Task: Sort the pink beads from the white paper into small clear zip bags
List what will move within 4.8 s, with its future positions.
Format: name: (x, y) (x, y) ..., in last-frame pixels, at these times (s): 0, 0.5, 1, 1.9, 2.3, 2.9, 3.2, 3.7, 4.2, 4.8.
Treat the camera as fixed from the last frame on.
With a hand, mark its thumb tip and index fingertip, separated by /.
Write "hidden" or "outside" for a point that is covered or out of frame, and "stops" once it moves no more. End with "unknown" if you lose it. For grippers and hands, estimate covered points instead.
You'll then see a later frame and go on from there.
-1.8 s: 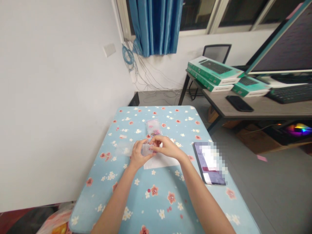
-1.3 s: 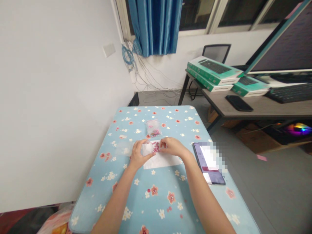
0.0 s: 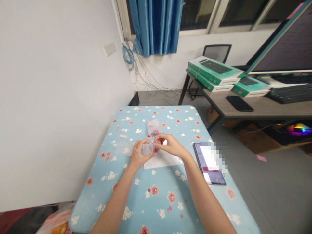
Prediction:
pink bead: hidden hidden hidden (160, 142) (154, 143) (153, 144) hidden hidden hidden hidden
right hand: (155, 144)/(155, 145) (156, 144)/(156, 144) (159, 150)/(161, 149) (161, 142)/(160, 143) (156, 144)/(156, 145) (154, 146)/(154, 146) (159, 147)/(159, 146) (159, 152)/(159, 152) (160, 146)/(159, 147) (155, 142)/(156, 142)

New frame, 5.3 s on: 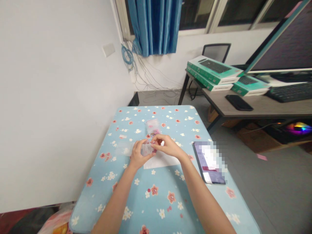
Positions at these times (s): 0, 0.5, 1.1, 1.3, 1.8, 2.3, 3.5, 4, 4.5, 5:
small clear zip bag: (146, 150) (146, 150) (147, 152) (147, 152) (144, 151) (139, 152) (151, 141) (152, 130) (152, 125) (153, 124)
left hand: (154, 152)/(148, 141) (153, 152)/(147, 140) (141, 143)/(142, 142) (141, 143)/(143, 144) (140, 144)/(142, 146) (138, 145)/(140, 148) (151, 135)/(150, 139) (150, 122)/(152, 124) (151, 113)/(150, 116) (147, 116)/(149, 116)
right hand: (152, 145)/(152, 145) (150, 155)/(157, 153) (156, 148)/(156, 149) (154, 148)/(156, 150) (150, 149)/(153, 151) (147, 148)/(148, 152) (154, 136)/(153, 140) (155, 121)/(154, 124) (156, 122)/(157, 125) (156, 121)/(157, 123)

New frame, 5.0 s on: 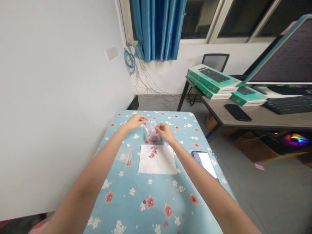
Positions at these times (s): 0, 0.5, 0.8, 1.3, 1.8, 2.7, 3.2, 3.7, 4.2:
small clear zip bag: (126, 155) (126, 155) (126, 155) (126, 155) (126, 155) (142, 155) stops
left hand: (147, 122)/(148, 122) (148, 123)/(149, 122) (147, 126)/(149, 122) (127, 155)/(130, 140) (127, 166)/(130, 148) (146, 158)/(142, 148) (146, 158)/(141, 146) (147, 160)/(143, 147) (147, 160)/(143, 147)
right hand: (155, 128)/(156, 130) (156, 131)/(157, 132) (155, 131)/(157, 127) (146, 140)/(145, 140) (132, 158)/(131, 155) (151, 153)/(150, 151) (157, 154)/(158, 153) (157, 153)/(157, 153) (148, 154)/(147, 153)

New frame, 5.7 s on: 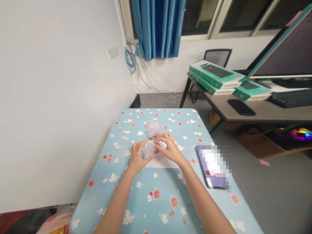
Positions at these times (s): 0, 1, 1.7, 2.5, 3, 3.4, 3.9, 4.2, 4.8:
pink bead: hidden hidden (160, 143) (151, 147) hidden hidden hidden hidden hidden
right hand: (156, 145)/(155, 144) (161, 148)/(161, 146) (161, 143)/(161, 142) (152, 148)/(153, 148) (162, 148)/(161, 147) (160, 149)/(160, 149) (159, 145)/(159, 147) (156, 147)/(156, 148) (157, 145)/(157, 146)

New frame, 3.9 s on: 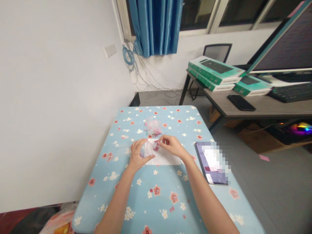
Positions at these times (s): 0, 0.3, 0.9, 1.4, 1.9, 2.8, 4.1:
right hand: (158, 143)/(159, 144) (155, 145)/(155, 145) (156, 142)/(156, 143) (161, 150)/(159, 148) (159, 150)/(159, 148) (160, 149)/(158, 149) (158, 148)/(159, 148)

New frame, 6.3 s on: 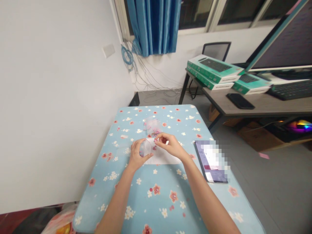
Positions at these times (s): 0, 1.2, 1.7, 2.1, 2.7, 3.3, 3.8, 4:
small clear zip bag: (146, 148) (145, 149) (145, 149) (146, 148) (145, 149) (146, 150) (153, 151) (153, 151)
pink bead: hidden hidden (158, 141) (159, 139) (149, 144) hidden hidden hidden
left hand: (152, 153)/(146, 140) (152, 153)/(146, 140) (152, 153)/(146, 140) (152, 153)/(146, 140) (152, 153)/(146, 140) (150, 153)/(145, 141) (146, 147)/(148, 148) (146, 146)/(147, 148)
right hand: (155, 141)/(155, 142) (161, 142)/(158, 141) (160, 143)/(159, 142) (159, 139)/(159, 140) (150, 146)/(150, 146) (153, 154)/(154, 155) (161, 147)/(162, 150) (161, 147)/(161, 150)

